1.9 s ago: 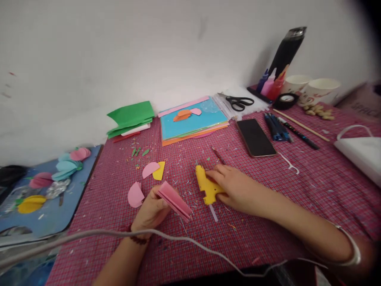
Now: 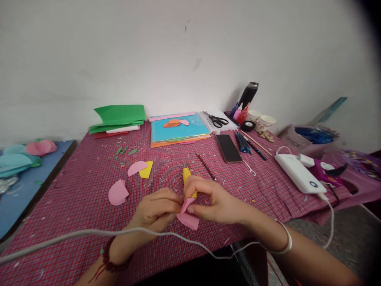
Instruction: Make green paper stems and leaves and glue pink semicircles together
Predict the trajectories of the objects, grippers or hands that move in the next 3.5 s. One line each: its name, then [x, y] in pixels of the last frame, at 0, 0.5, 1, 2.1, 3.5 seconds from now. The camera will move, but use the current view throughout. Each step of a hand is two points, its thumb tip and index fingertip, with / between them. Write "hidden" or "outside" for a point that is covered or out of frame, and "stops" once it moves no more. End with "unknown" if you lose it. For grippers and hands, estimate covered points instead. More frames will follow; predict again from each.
yellow hot glue gun: [187, 176] [187, 176] [187, 176] [207, 176] [217, 197]
stack of folded pink paper semicircles: [188, 215] [186, 205] [187, 211] [168, 186] [168, 188]
left hand: [180, 213]/[189, 217] [180, 209]/[184, 213] [178, 209]/[183, 215] [164, 191]/[165, 194] [169, 193]/[173, 185]
right hand: [188, 213]/[189, 209] [185, 202]/[188, 200] [188, 195]/[188, 193] [217, 188]/[199, 171] [219, 218]/[200, 183]

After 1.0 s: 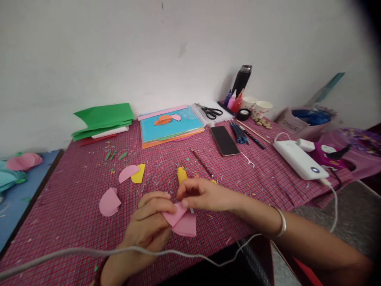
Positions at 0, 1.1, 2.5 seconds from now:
yellow hot glue gun: [182, 175] [199, 179] [213, 201]
stack of folded pink paper semicircles: [182, 219] [157, 194] [156, 198]
left hand: [170, 218]/[176, 226] [152, 201]/[155, 204] [159, 204]/[161, 194]
right hand: [181, 201]/[183, 197] [210, 194]/[190, 174] [216, 224]/[193, 186]

